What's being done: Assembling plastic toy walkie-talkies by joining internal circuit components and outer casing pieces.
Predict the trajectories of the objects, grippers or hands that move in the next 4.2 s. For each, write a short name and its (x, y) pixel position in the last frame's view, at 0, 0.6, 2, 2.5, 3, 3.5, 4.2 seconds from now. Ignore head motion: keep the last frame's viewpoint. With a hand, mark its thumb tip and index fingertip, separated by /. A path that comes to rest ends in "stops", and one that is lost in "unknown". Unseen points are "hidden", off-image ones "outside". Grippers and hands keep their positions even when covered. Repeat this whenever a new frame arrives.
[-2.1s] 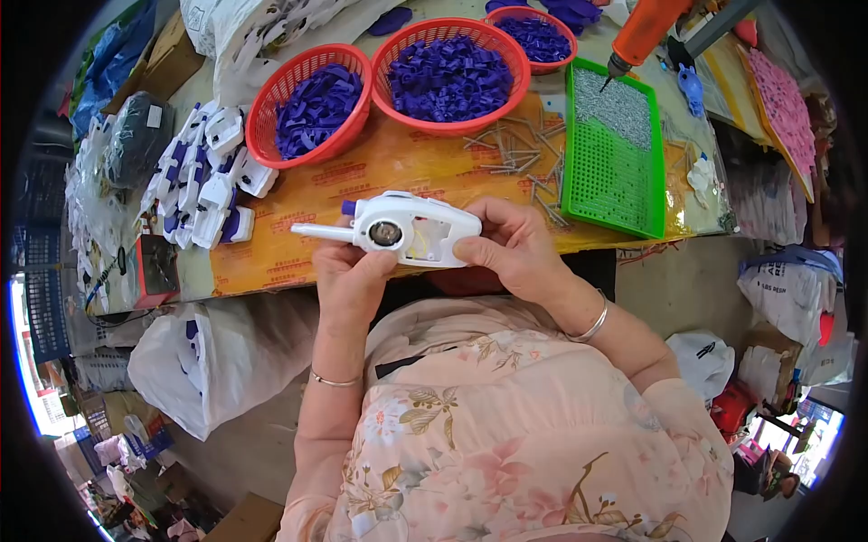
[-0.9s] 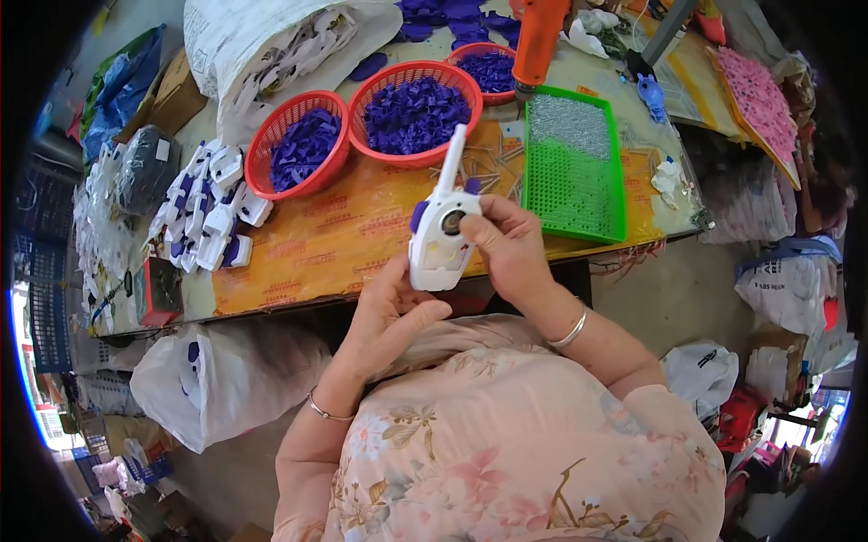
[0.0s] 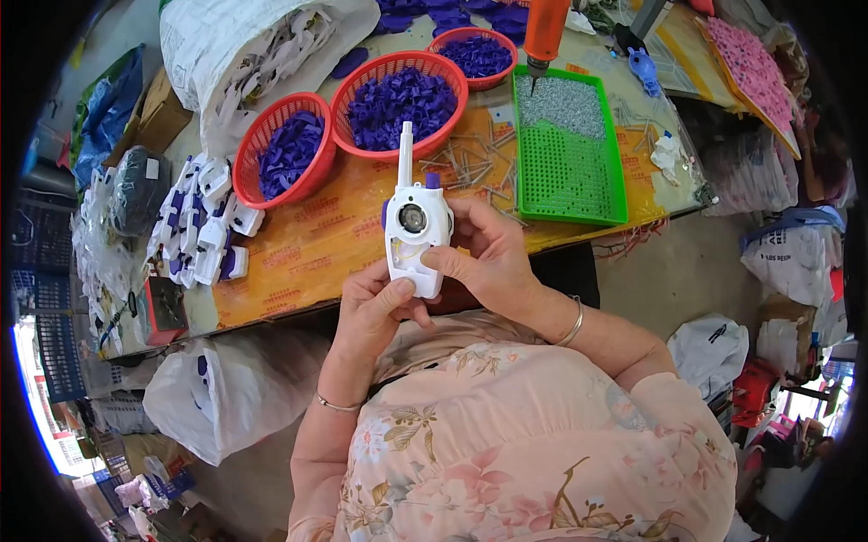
white toy walkie-talkie body: (416, 237) (399, 255) (402, 270) (409, 268) (410, 267) (413, 264) (416, 256)
left hand: (407, 281)/(424, 266) (402, 290)/(364, 224) (403, 265)/(397, 236) (401, 257)/(392, 228) (392, 253)/(392, 227) (408, 261)/(399, 229) (387, 246)/(399, 226)
right hand: (428, 258)/(429, 207) (426, 279)/(404, 228) (430, 282)/(429, 265) (448, 262)/(442, 240) (443, 333)/(444, 336) (432, 351)/(427, 336) (432, 275)/(431, 243)

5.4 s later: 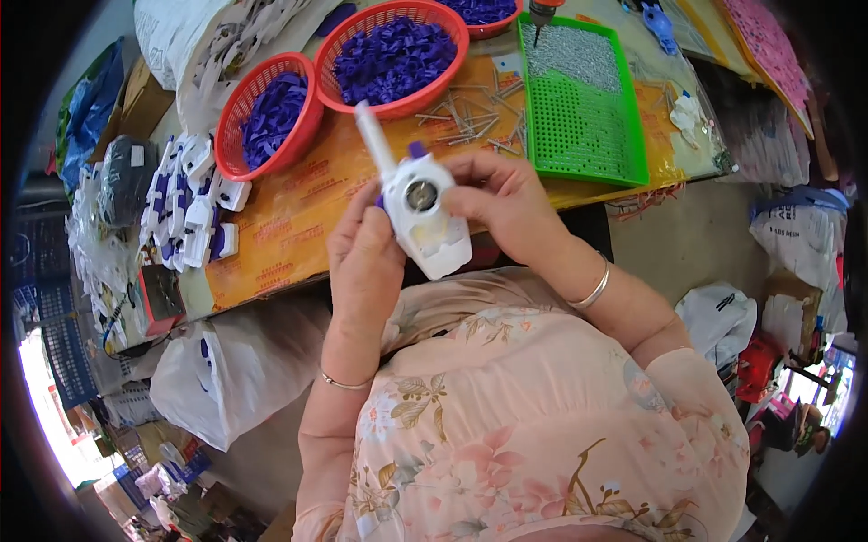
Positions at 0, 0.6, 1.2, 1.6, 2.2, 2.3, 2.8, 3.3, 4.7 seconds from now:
white toy walkie-talkie body: (426, 214) (428, 194) (418, 203) (419, 206) (419, 249) (418, 254) (419, 263) (423, 267) (431, 291)
small purple antenna cap: hidden hidden hidden hidden hidden hidden hidden (625, 15) (419, 173)
left hand: (383, 207)/(395, 175) (434, 248)/(421, 227) (396, 229)/(366, 188) (390, 160)/(391, 165) (405, 165)/(412, 176) (409, 171)/(415, 182) (409, 178)/(417, 190) (414, 179)/(421, 188) (430, 205)/(434, 202)
right hand: (444, 201)/(431, 175) (456, 182)/(439, 162) (435, 208)/(436, 181) (430, 217)/(429, 183) (502, 5)/(497, 3) (490, 19)/(489, 18) (484, 24)/(485, 24) (623, 18)/(607, 7) (424, 172)/(416, 170)

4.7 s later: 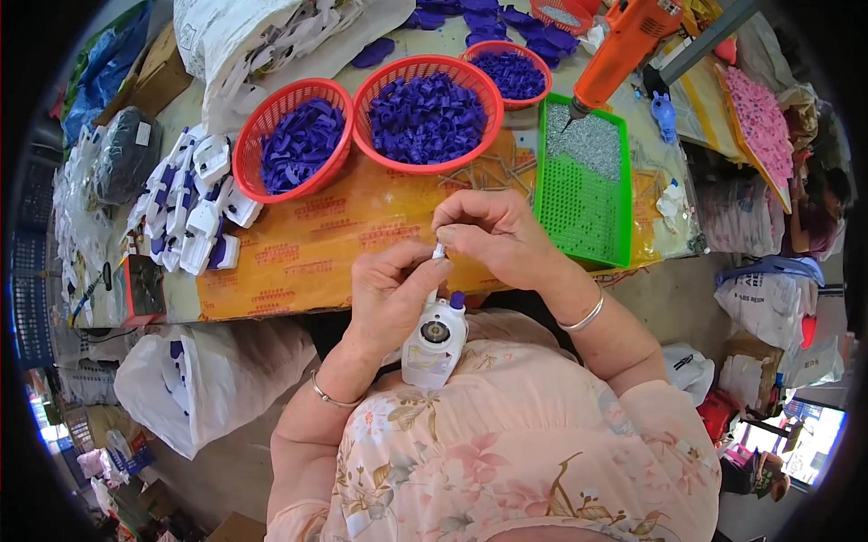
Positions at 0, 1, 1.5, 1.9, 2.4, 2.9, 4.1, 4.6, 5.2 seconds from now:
white toy walkie-talkie body: (434, 343) (451, 353) (425, 328) (415, 242) (417, 219) (401, 217) (356, 281) (351, 247) (370, 245)
small purple antenna cap: (441, 237) (431, 228) (426, 223) (373, 122) (414, 101) (381, 101) (282, 237) (268, 238) (280, 241)
purple front cover plate: (372, 53) (372, 53) (372, 53) (372, 53) (372, 53) (372, 53) (378, 66) (364, 215) (395, 239)
left hand: (444, 267)/(447, 263) (484, 284)/(479, 283) (431, 239)/(433, 243) (327, 178)/(347, 169) (422, 285)/(414, 277) (405, 277)/(390, 261) (305, 245)/(338, 236) (301, 225)/(328, 204) (327, 225)/(349, 210)
right hand: (446, 238)/(439, 234) (485, 268)/(504, 262) (457, 243)/(455, 234) (445, 268)/(418, 258) (437, 260)/(412, 234) (421, 259)/(400, 231) (397, 61)/(385, 59) (353, 170)/(330, 163) (392, 279)/(380, 204)

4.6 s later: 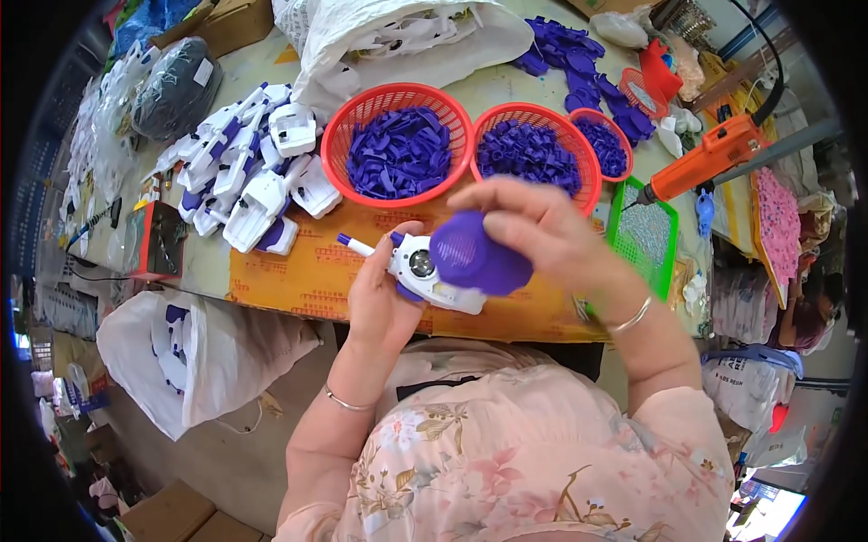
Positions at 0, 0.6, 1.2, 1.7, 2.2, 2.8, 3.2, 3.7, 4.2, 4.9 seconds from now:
white toy walkie-talkie body: (434, 274) (463, 280) (469, 290) (464, 291) (469, 336) (482, 345) (483, 342) (485, 325) (465, 319) (505, 289)
small purple antenna cap: (343, 238) (368, 250) (385, 261) (356, 271) (367, 349) (380, 372) (379, 365) (376, 331) (347, 320) (590, 215)
purple front cover plate: (479, 253) (491, 282) (477, 292) (458, 296) (465, 345) (480, 354) (480, 349) (481, 332) (462, 326) (512, 294)
left hand: (385, 236)/(419, 223) (418, 246)/(443, 237) (437, 259)/(456, 247) (447, 305)/(436, 237) (452, 369)/(434, 299) (485, 393)/(455, 306) (488, 380)/(454, 299) (497, 364)/(461, 281) (471, 343)/(456, 295) (495, 343)/(483, 279)
right hand: (491, 211)/(461, 192) (477, 318)/(492, 247) (468, 325)/(481, 264) (486, 317)/(489, 272) (500, 360)/(518, 323) (499, 369)/(520, 329) (501, 369)/(515, 323) (500, 355)/(517, 309) (497, 348)/(507, 311) (530, 293)/(520, 261)

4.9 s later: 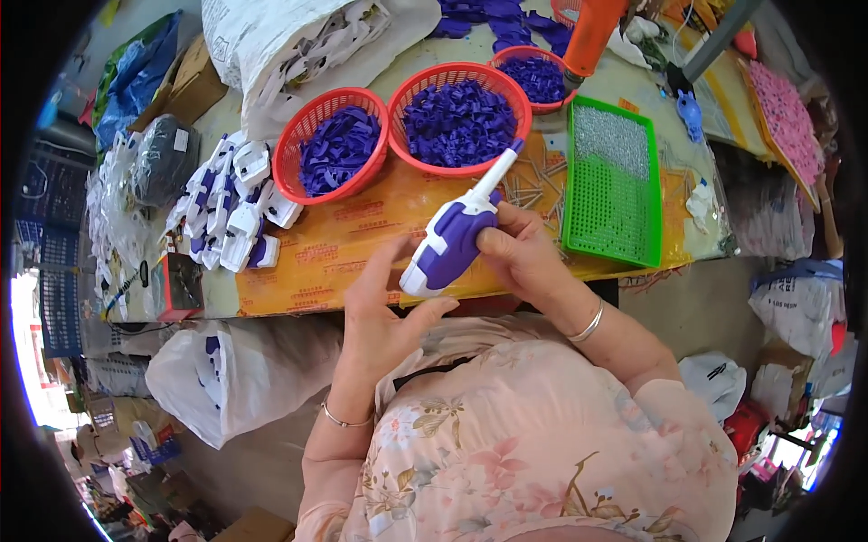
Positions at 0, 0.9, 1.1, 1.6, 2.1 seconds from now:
white toy walkie-talkie body: (449, 244) (450, 250) (446, 250) (445, 281) (444, 290)
small purple antenna cap: (517, 145) (521, 156) (515, 161) (448, 203) (430, 212)
purple front cover plate: (457, 247) (459, 252) (455, 252) (449, 289) (446, 300)
left hand: (451, 299)/(417, 239) (450, 302)/(425, 259) (438, 299)/(423, 278) (420, 294)/(421, 265) (419, 297)/(418, 275)
right hand: (474, 241)/(459, 213) (485, 230)/(468, 207) (475, 246)/(456, 210) (457, 298)/(439, 247) (455, 301)/(434, 258)

